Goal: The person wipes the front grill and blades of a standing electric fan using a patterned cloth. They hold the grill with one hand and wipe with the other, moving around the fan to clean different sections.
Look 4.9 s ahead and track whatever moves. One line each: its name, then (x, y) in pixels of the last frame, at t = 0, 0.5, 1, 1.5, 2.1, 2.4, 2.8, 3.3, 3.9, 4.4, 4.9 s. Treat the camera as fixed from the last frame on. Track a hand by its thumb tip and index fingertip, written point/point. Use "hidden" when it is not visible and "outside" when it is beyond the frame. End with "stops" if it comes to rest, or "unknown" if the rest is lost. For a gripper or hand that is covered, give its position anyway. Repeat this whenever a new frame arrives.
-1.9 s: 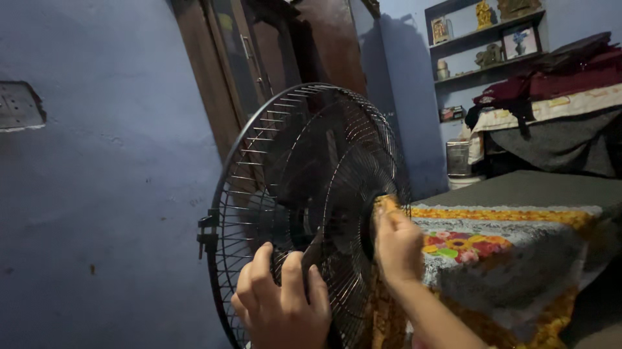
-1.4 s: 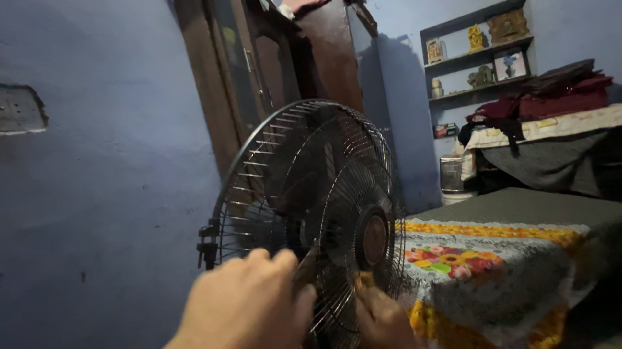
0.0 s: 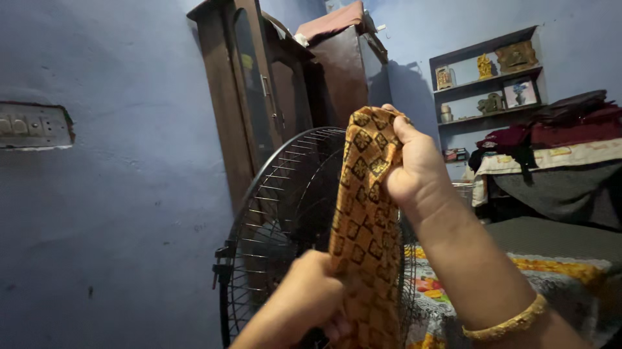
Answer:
orange patterned cloth: (369, 218) (315, 268) (321, 295) (324, 295) (323, 312) (315, 316) (331, 307) (322, 322) (304, 295) (324, 319) (245, 306)
left hand: (356, 282)/(367, 278) (321, 200)/(299, 150) (312, 225)/(314, 191) (312, 210)/(311, 188) (310, 257)/(312, 239) (305, 234)/(310, 217) (328, 204)/(330, 189) (314, 286)/(315, 274) (290, 210)/(289, 193) (337, 302)/(316, 273) (235, 234)/(226, 219)
right hand: (400, 117)/(384, 108) (342, 179)/(347, 151) (339, 155)/(342, 145) (338, 166)/(348, 153) (344, 178)/(360, 150) (340, 172)/(352, 159) (349, 172)/(351, 162) (348, 178)/(345, 168) (338, 191)/(343, 172) (346, 187)/(343, 174) (336, 188)/(344, 171)

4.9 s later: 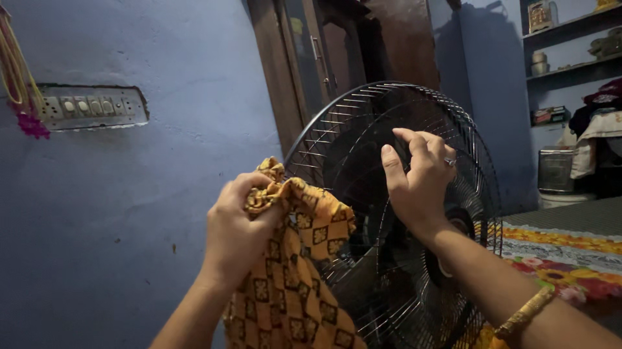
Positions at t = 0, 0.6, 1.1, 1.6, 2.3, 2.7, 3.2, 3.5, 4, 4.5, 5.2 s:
orange patterned cloth: (287, 267) (278, 280) (276, 263) (273, 270) (301, 259) (311, 231) (314, 259) (316, 261) (304, 228) (368, 255) (496, 257)
black standing fan: (389, 228) (389, 228) (389, 228) (389, 228) (389, 228) (389, 228) (389, 228) (389, 228) (389, 228) (454, 244) (418, 248)
left hand: (277, 197)/(268, 182) (268, 211)/(266, 206) (267, 180)/(266, 177) (251, 209)/(253, 197) (305, 168)/(294, 149) (295, 132)/(295, 108) (333, 133)/(309, 131) (334, 142)/(322, 133) (389, 146)/(377, 117) (378, 130)/(390, 114) (348, 142)/(300, 127)
right hand: (385, 152)/(396, 134) (368, 160)/(388, 125) (349, 165)/(374, 123) (351, 165)/(375, 125) (350, 168)/(372, 125) (378, 140)/(404, 109) (381, 149)/(406, 115) (387, 149)/(406, 119) (385, 174)/(413, 131) (395, 147)/(394, 118) (479, 132)/(465, 125)

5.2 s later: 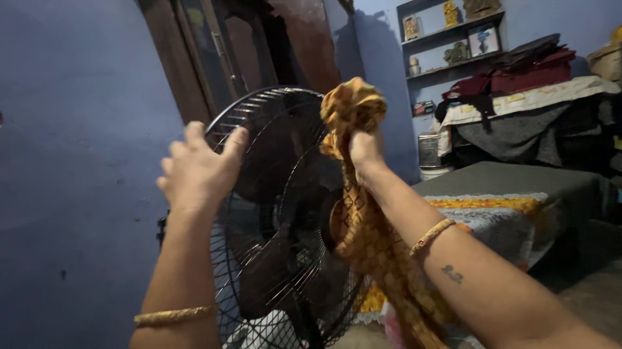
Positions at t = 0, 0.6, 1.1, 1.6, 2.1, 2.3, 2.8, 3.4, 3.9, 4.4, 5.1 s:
orange patterned cloth: (374, 223) (358, 233) (370, 236) (325, 182) (341, 211) (352, 200) (328, 173) (364, 175) (325, 215) (373, 188) (341, 228)
left hand: (242, 136)/(195, 123) (200, 156)/(163, 149) (190, 174)/(152, 174) (201, 151)/(163, 138) (226, 149)/(193, 137) (225, 154)/(195, 138) (221, 156)/(199, 141) (223, 158)/(199, 141) (220, 160)/(197, 143) (224, 159)/(199, 143) (225, 160)/(201, 143)
right hand: (355, 124)/(346, 119) (313, 163)/(318, 148) (340, 155)/(362, 137) (246, 186)/(234, 153) (295, 156)/(303, 127) (295, 143)/(327, 115) (273, 169)/(258, 131) (303, 155)/(338, 124) (272, 170)/(274, 129) (305, 148)/(328, 134) (297, 155)/(333, 117)

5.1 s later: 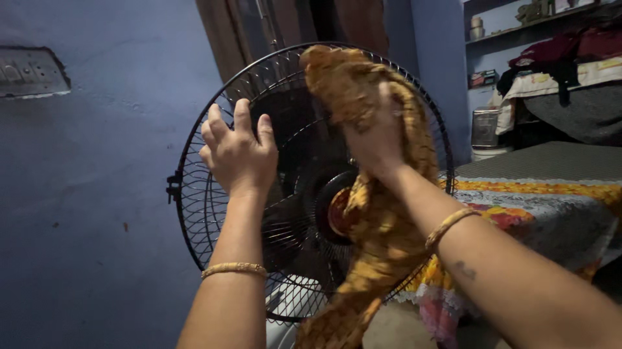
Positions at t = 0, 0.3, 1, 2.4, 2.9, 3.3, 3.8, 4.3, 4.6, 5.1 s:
orange patterned cloth: (384, 199) (417, 177) (366, 197) (411, 160) (378, 204) (360, 206) (303, 229) (351, 292) (352, 329) outside
left hand: (265, 120)/(241, 102) (266, 120)/(242, 102) (263, 120)/(239, 101) (270, 118)/(232, 98) (323, 107)/(306, 100) (309, 137)/(294, 107) (267, 127)/(264, 135) (308, 243)/(300, 226) (332, 293)/(317, 274) (354, 300)/(328, 281)
right hand: (339, 117)/(383, 76) (359, 108)/(406, 86) (321, 142)/(340, 90) (336, 107)/(365, 89) (336, 83)/(318, 102) (331, 102)/(309, 117) (321, 154)/(321, 163) (341, 228)/(340, 220) (352, 249)/(352, 241) (342, 269)/(343, 268)

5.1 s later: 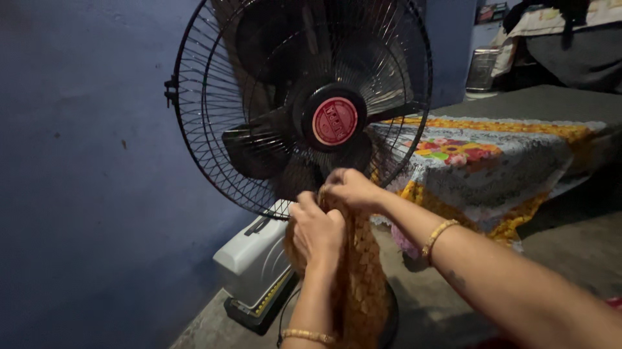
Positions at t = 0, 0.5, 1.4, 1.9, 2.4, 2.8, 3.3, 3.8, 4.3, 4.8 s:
orange patterned cloth: (355, 267) (339, 267) (300, 253) (298, 265) (298, 272) (313, 236) (303, 265) (304, 247) (312, 238) (313, 249)
left hand: (331, 211)/(308, 195) (315, 206)/(315, 198) (335, 164)/(329, 150) (336, 170)/(322, 152) (335, 168)/(316, 152) (334, 171)/(316, 161) (316, 196)/(313, 189) (333, 167)/(324, 161) (335, 174)/(325, 162) (335, 181)/(320, 166)
right hand: (323, 188)/(325, 188) (344, 187)/(344, 189) (327, 113)/(340, 83) (323, 121)/(338, 88) stops

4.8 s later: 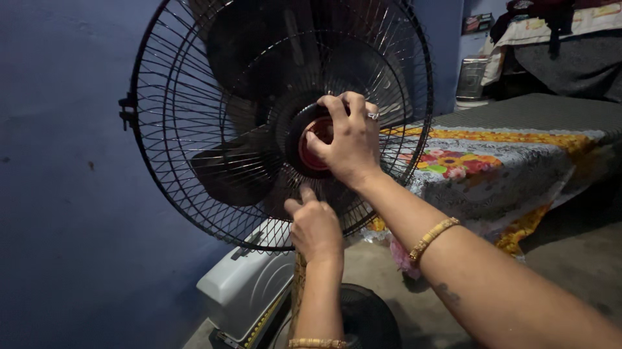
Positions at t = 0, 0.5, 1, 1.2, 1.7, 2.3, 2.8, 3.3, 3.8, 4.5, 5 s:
orange patterned cloth: (298, 281) (287, 301) (285, 300) (284, 287) (293, 289) (315, 284) (328, 282) (324, 283) (320, 275) (333, 261) (324, 264)
left hand: (321, 202)/(304, 185) (319, 208)/(300, 192) (308, 225)/(296, 209) (306, 217)/(301, 204) (320, 215)/(303, 195) (299, 221)/(301, 216) (301, 219)/(305, 212) (288, 217)/(289, 211) (295, 216)/(291, 213) (295, 199)/(288, 201) (292, 193)/(272, 177)
right hand: (310, 137)/(323, 102) (310, 138)/(323, 102) (311, 136)/(323, 101) (310, 137)/(323, 101) (312, 138)/(325, 104) (322, 171)/(321, 166) (319, 215)/(316, 217) (308, 226)/(310, 224) (320, 217)/(319, 219) (351, 182)/(340, 190) (338, 204)/(334, 199)

